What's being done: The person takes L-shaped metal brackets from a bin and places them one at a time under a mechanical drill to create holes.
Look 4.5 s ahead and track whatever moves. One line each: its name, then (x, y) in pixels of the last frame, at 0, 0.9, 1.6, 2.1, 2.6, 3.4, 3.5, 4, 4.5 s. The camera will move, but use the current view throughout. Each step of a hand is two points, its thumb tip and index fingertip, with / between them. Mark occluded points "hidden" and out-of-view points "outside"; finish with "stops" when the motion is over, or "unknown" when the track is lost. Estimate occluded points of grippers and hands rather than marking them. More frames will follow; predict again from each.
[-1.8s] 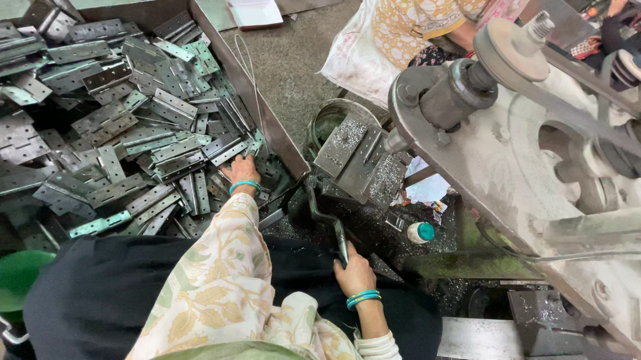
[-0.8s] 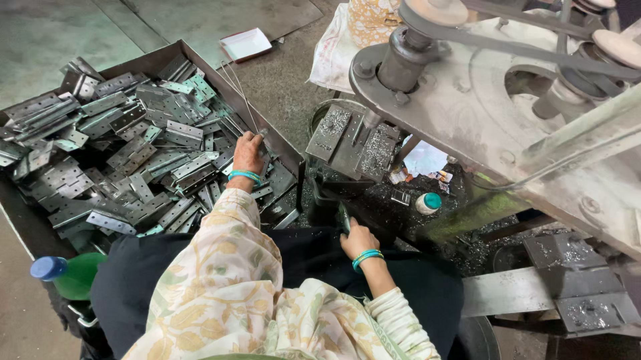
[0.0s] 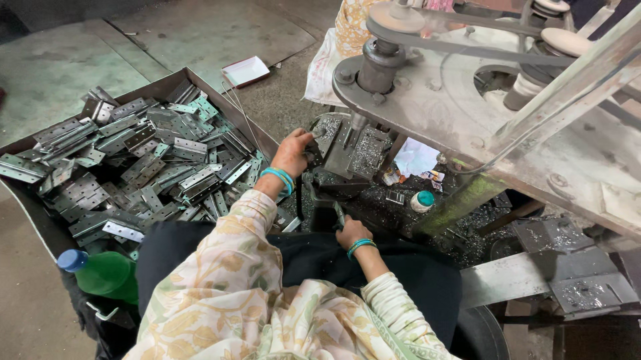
perforated steel hinge bracket: (311, 147) (337, 138) (339, 133) (342, 132) (341, 129) (341, 120) (343, 123) (339, 142) (341, 139)
left hand: (309, 157)/(315, 138) (327, 172)/(327, 161) (327, 166)/(325, 165) (327, 157)/(328, 158) (329, 158)/(329, 158) (332, 151)/(333, 149) stops
right hand: (339, 231)/(347, 221) (331, 224)/(343, 207) (333, 226)/(342, 205) (333, 226)/(343, 205) (335, 230)/(344, 209) (326, 240)/(337, 218) (325, 241)/(335, 219) (329, 238)/(337, 218) (335, 229)/(343, 209)

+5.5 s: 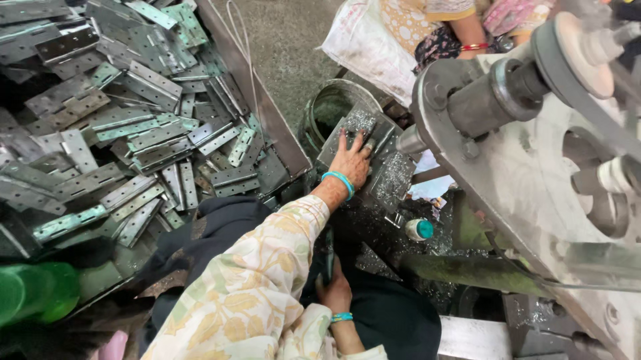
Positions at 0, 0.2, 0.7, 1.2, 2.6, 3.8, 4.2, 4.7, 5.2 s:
perforated steel hinge bracket: (379, 145) (378, 145) (359, 178) (358, 183) (363, 165) (366, 162) (369, 159) (368, 154) (374, 146)
left hand: (365, 165)/(362, 158) (368, 165)/(365, 156) (358, 203)/(356, 198) (356, 194)/(355, 186) (355, 184)/(350, 174) (354, 176)/(355, 168) (355, 172)/(356, 164) (355, 166)/(354, 160) (364, 165)/(362, 157)
right hand: (313, 273)/(331, 250) (323, 273)/(338, 248) (335, 264)/(345, 243) (332, 263)/(344, 243) (331, 265)/(348, 240) (331, 268)/(344, 247) (316, 276)/(334, 253) (312, 271)/(330, 251) (323, 272)/(338, 247)

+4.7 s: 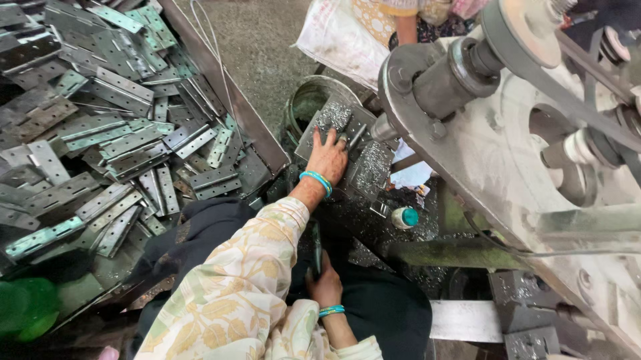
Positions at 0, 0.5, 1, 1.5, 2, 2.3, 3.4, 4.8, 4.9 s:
bent metal drill lever: (317, 232) (324, 226) (326, 226) (326, 219) (329, 219) (328, 219) (321, 227) (325, 225) (327, 220)
perforated steel hinge bracket: (352, 145) (357, 137) (353, 139) (219, 178) (215, 174) stops
perforated steel hinge bracket: hidden hidden hidden hidden (234, 137) (327, 135) (357, 129) (355, 140) (355, 136)
left hand: (341, 159)/(340, 154) (350, 157)/(347, 150) (345, 154)/(345, 138) (227, 172)/(231, 162) (235, 149)/(238, 133) (319, 144)/(324, 121) (336, 169)/(336, 162) (344, 159)/(342, 152) (347, 156)/(345, 148)
right hand: (309, 266)/(324, 244) (320, 266)/(332, 240) (325, 262)/(335, 241) (327, 257)/(337, 235) (325, 256)/(336, 235) (325, 258)/(337, 233) (313, 267)/(328, 238) (317, 263)/(334, 234) (325, 256)/(334, 234)

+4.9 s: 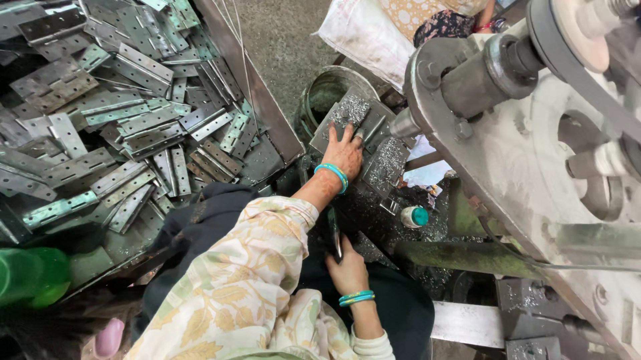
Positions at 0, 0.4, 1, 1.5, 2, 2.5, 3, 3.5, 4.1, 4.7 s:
perforated steel hinge bracket: (368, 137) (369, 132) (358, 170) (356, 173) (376, 190) (360, 161) (360, 156) (362, 156) (363, 145) (372, 134)
left hand: (359, 156)/(357, 148) (358, 153)/(356, 145) (343, 187)/(342, 185) (344, 186)/(346, 179) (357, 181)/(361, 170) (349, 166)/(350, 152) (354, 171)/(353, 163) (350, 172)/(350, 168) (354, 159)/(353, 156) (360, 162)/(356, 153)
right hand: (328, 257)/(339, 235) (313, 262)/(329, 239) (333, 255)/(345, 234) (327, 257)/(342, 237) (376, 209)/(393, 193) (349, 194)/(359, 177) (329, 259)/(346, 230) (326, 262)/(343, 238) (324, 266)/(340, 241) (330, 259)/(343, 239)

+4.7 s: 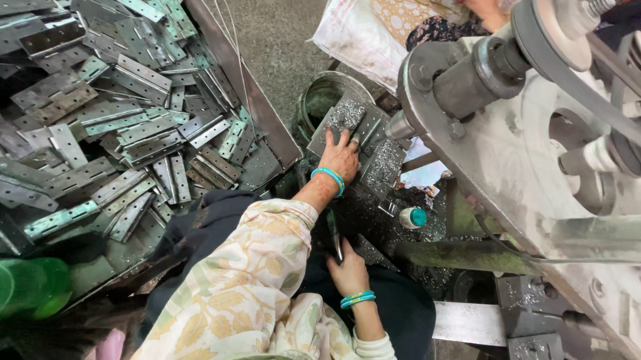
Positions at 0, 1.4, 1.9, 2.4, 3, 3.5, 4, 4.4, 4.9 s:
perforated steel hinge bracket: (366, 135) (224, 175) (215, 172) stops
perforated steel hinge bracket: hidden hidden (201, 185) (207, 165) (361, 140) (365, 134) (366, 129) (370, 136) (368, 125)
left hand: (354, 163)/(350, 155) (226, 191)/(226, 177) (203, 200)/(211, 181) (213, 167)/(205, 152) (349, 195)/(354, 182) (342, 175)/(342, 167) (346, 169)/(345, 164) (347, 168)/(345, 162) (349, 157)/(347, 153)
right hand: (328, 260)/(340, 239) (331, 255)/(343, 232) (328, 256)/(340, 232) (327, 257)/(341, 232) (326, 258)/(341, 233) (322, 261)/(337, 235) (327, 257)/(341, 236) (315, 265)/(328, 240) (326, 255)/(340, 233)

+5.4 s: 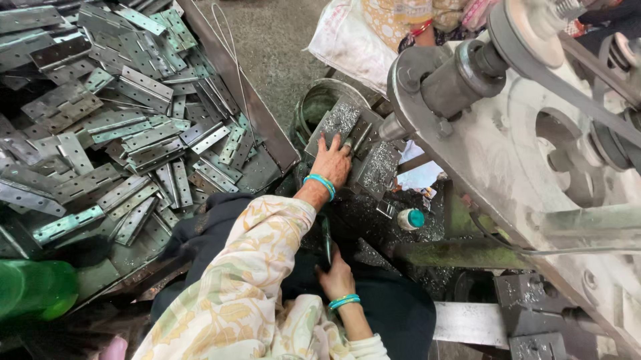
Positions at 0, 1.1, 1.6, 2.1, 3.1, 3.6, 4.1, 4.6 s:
perforated steel hinge bracket: (358, 145) (365, 132) (362, 136) (364, 137) (350, 168) (349, 176) (386, 174) (354, 164)
left hand: (345, 164)/(345, 155) (356, 151)/(353, 145) (351, 160)/(348, 152) (350, 160)/(347, 152) (336, 195)/(339, 185) (343, 188)/(347, 176) (355, 166)/(351, 155) (346, 178)/(340, 168)
right hand: (319, 265)/(334, 239) (327, 249)/(341, 231) (328, 248)/(342, 230) (316, 263)/(331, 238) (331, 248)/(344, 228) (332, 246)/(344, 228) (390, 192)/(400, 186) (350, 192)/(353, 178)

